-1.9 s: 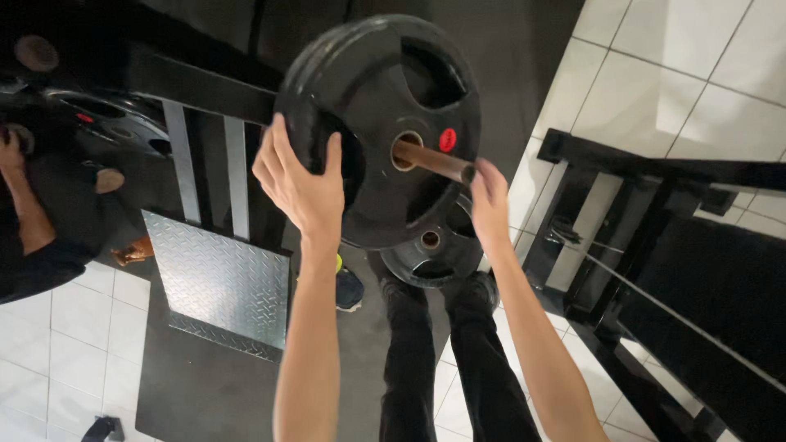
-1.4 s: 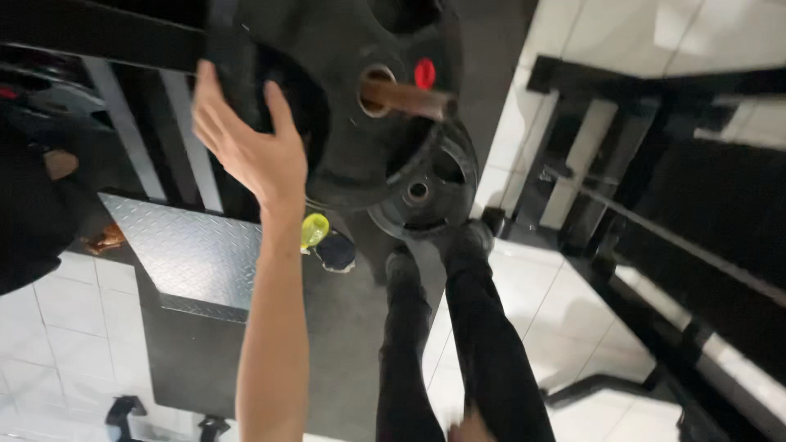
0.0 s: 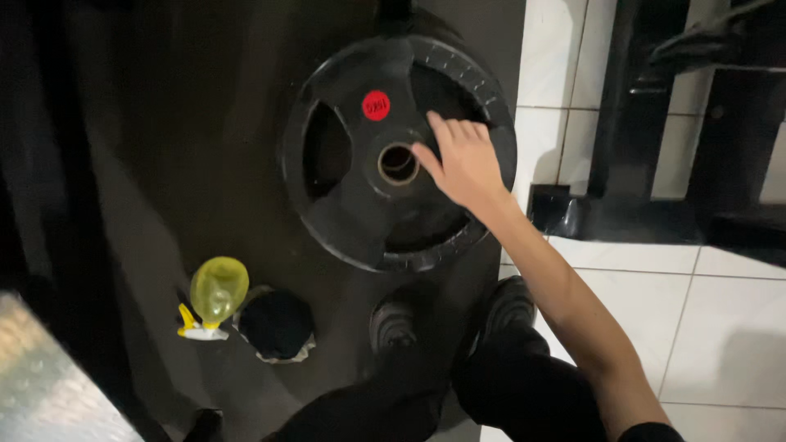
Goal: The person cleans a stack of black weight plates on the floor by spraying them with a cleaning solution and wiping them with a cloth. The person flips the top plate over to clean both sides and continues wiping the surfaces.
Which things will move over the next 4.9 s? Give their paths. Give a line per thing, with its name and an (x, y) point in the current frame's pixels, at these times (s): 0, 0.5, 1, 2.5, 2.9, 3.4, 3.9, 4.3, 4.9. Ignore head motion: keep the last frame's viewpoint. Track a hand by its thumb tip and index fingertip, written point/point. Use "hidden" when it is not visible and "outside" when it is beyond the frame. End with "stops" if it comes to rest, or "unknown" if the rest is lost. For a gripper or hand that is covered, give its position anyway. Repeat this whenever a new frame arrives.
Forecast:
black weight plate with red sticker: (397, 162) (378, 237) (336, 323) (396, 199) (386, 225) (390, 221) (383, 220) (374, 262) (372, 258)
right hand: (414, 150)/(430, 115) (398, 245)/(433, 221) (398, 397)/(415, 353) (421, 251)/(458, 221) (385, 294)/(423, 266) (461, 247)/(490, 219) (442, 246)/(483, 238) (468, 298)/(494, 279) (456, 251)/(492, 230)

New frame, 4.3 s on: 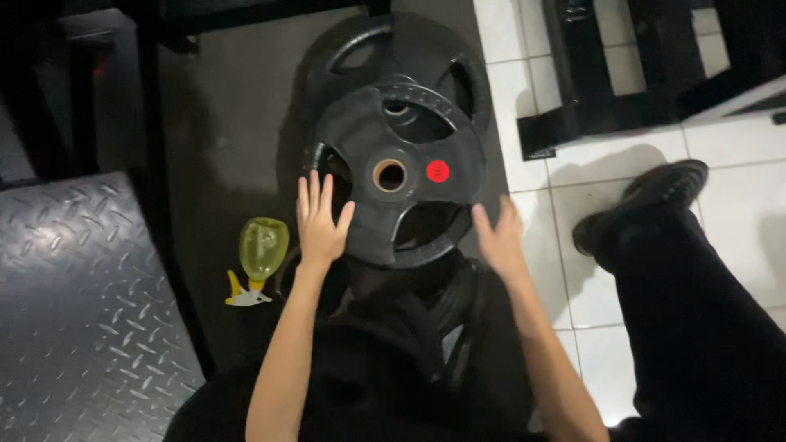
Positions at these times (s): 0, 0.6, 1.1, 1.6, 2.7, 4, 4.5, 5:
black weight plate with red sticker: (391, 176) (389, 177) (392, 193) (394, 196) (411, 199) (413, 191) stops
yellow spray bottle: (260, 257) (260, 257) (260, 257) (260, 257) (260, 257) (260, 257) (265, 245) (285, 246)
left hand: (351, 206)/(330, 177) (351, 204)/(333, 178) (339, 218)/(311, 191) (355, 245)/(316, 221) (336, 144)/(319, 168) (345, 194)/(314, 165) (282, 269)/(234, 225) (277, 257)/(268, 247)
right hand: (478, 203)/(501, 198) (459, 167)/(488, 156) (452, 225)/(490, 202) (471, 152)/(487, 146) (491, 192)/(494, 176) (495, 175)/(506, 151) (412, 219)/(415, 196) (332, 289)/(322, 263)

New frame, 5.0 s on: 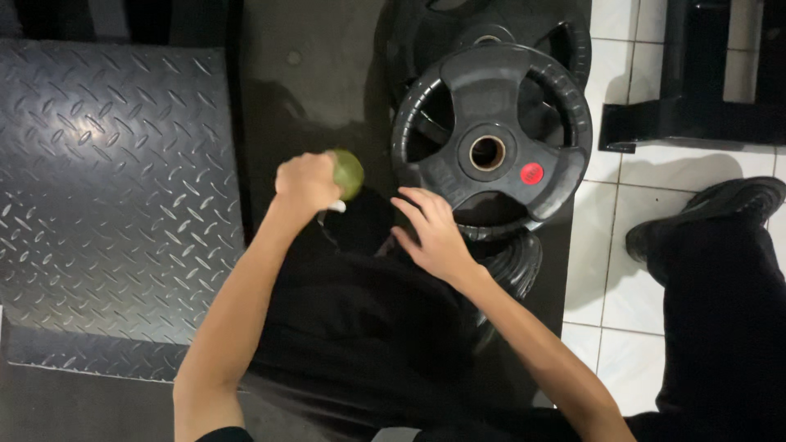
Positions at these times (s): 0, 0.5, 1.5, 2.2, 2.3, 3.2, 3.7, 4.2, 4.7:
yellow spray bottle: (341, 179) (390, 253) (539, 229) (520, 248) stops
black and grey cleaning cloth: (359, 225) (359, 225) (365, 192) (362, 163) (350, 160) (348, 158) (349, 92) (492, 125) (528, 94)
left hand: (337, 186)/(327, 176) (395, 198)/(387, 201) (354, 216)/(348, 192) (356, 146)/(323, 155) (366, 144)/(317, 144) (342, 159)/(334, 147) (356, 109)/(337, 97) (477, 169)/(496, 132) (512, 143)/(535, 101)
right hand: (392, 229)/(391, 200) (379, 253)/(392, 187) (524, 193)/(531, 167) (493, 193)/(508, 200) (492, 194)/(509, 202) (500, 189)/(516, 201) (509, 196)/(520, 196) (513, 207)/(517, 202) (514, 206)/(517, 198)

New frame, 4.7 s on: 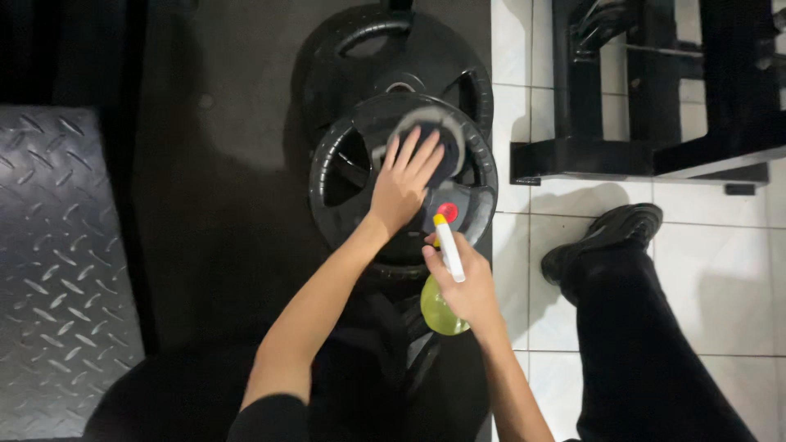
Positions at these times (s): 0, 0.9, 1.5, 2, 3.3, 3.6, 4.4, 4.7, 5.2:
yellow spray bottle: (445, 290) (438, 303) (443, 299) (443, 301) (459, 301) (466, 297) stops
black and grey cleaning cloth: (427, 146) (212, 187) (328, 185) (295, 107) (442, 129) (446, 125) (428, 216) (280, 112) (411, 210)
left hand: (429, 184)/(443, 147) (216, 191)/(226, 182) (327, 228)/(336, 194) (310, 141)/(304, 109) (468, 168)/(485, 130) (437, 134)/(444, 112) (422, 234)/(431, 216) (295, 147)/(290, 115) (415, 249)/(433, 210)
right hand: (425, 252)/(429, 243) (401, 271)/(411, 271) (410, 271)/(409, 257) (411, 268)/(408, 257) (464, 270)/(455, 252) (478, 262)/(468, 248) (480, 261)/(474, 248) (471, 263)/(465, 249) (474, 261)/(464, 254)

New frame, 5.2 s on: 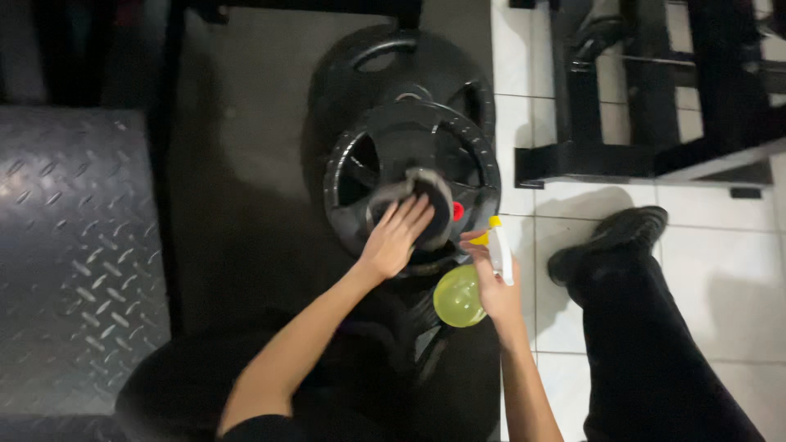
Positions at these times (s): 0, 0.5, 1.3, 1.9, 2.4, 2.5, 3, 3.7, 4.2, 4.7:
yellow spray bottle: (465, 286) (461, 287) (409, 343) (464, 318) (454, 319) stops
black and grey cleaning cloth: (415, 207) (346, 173) (234, 208) (371, 226) (367, 237) (351, 234) (375, 223) (391, 197) (381, 149) (393, 216)
left hand: (419, 245)/(435, 207) (325, 198)/(323, 167) (213, 205)/(223, 215) (361, 258)/(386, 241) (360, 270)/(383, 260) (336, 266)/(361, 254) (380, 257)/(402, 236) (400, 242)/(415, 210) (358, 149)/(363, 129) (379, 251)/(401, 231)
right hand: (473, 250)/(463, 244) (461, 256)/(453, 240) (387, 286)/(387, 310) (489, 254)/(466, 260) (484, 256)/(456, 263) (480, 258)/(453, 266) (480, 255)/(454, 263) (481, 254)/(453, 259) (469, 252)/(447, 265) (477, 253)/(451, 260)

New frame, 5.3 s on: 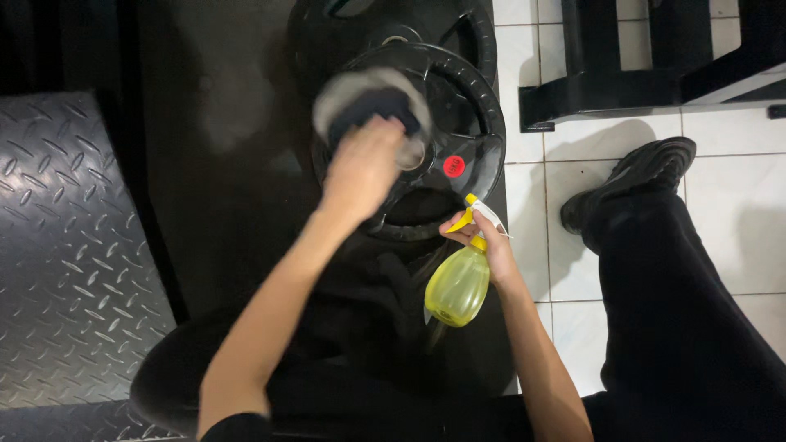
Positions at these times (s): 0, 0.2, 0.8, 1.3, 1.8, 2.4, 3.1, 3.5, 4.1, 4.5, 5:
yellow spray bottle: (461, 276) (460, 277) (461, 276) (460, 273) (459, 277) (462, 275) (462, 278) (462, 273) (469, 269) (467, 282) (524, 304)
black and grey cleaning cloth: (372, 114) (397, 155) (390, 164) (300, 191) (257, 57) (339, 111) (293, 127) (323, 111) (490, 125) (502, 95) (498, 149)
left hand: (394, 149)/(399, 124) (407, 205)/(424, 174) (394, 212)/(412, 186) (276, 181)/(278, 174) (273, 79)/(274, 89) (352, 86)/(336, 66) (300, 111)/(276, 101) (315, 90)/(307, 96) (523, 176)/(508, 174) (524, 124)/(507, 104) (527, 189)/(518, 171)
right hand: (481, 209)/(453, 218) (474, 208)/(487, 218) (483, 209)/(455, 219) (478, 205)/(451, 213) (473, 210)/(450, 226) (478, 209)/(454, 220) (479, 209)/(453, 220) (474, 208)/(449, 221) (472, 205)/(448, 210) (449, 211)/(440, 219) (488, 259)/(478, 264)

